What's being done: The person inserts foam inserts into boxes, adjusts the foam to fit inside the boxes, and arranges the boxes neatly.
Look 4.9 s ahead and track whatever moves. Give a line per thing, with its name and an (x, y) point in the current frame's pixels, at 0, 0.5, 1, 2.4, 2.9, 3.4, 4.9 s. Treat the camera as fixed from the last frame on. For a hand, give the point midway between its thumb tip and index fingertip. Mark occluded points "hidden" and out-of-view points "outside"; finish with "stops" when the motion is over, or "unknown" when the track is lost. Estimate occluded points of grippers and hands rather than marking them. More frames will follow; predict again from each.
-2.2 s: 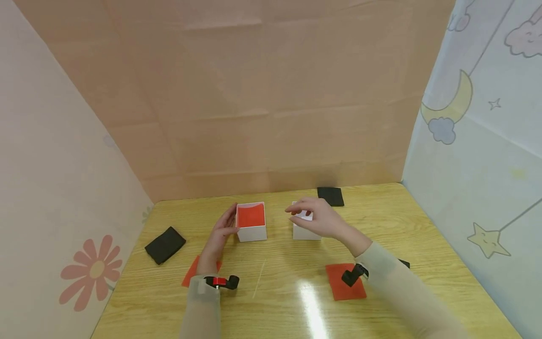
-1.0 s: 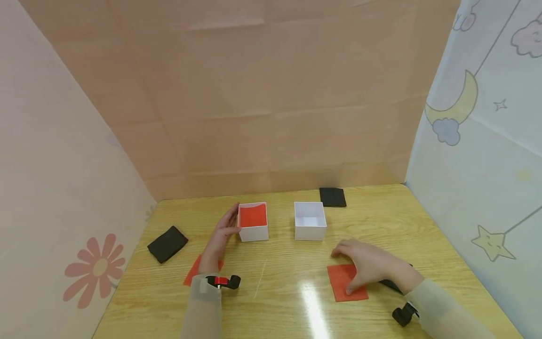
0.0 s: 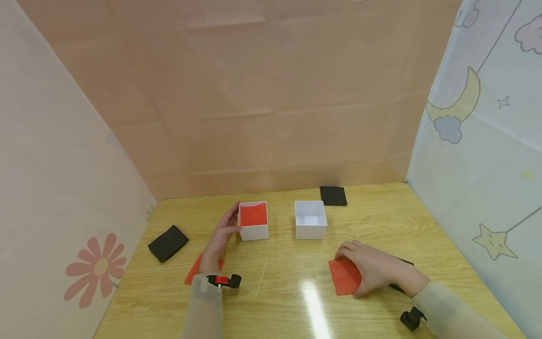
red foam sheet: (346, 277) (347, 279) (348, 278) (346, 273) (328, 261) (310, 247) (251, 213)
right hand: (348, 281) (349, 280) (353, 278) (352, 275) (335, 265) (314, 250) (253, 215)

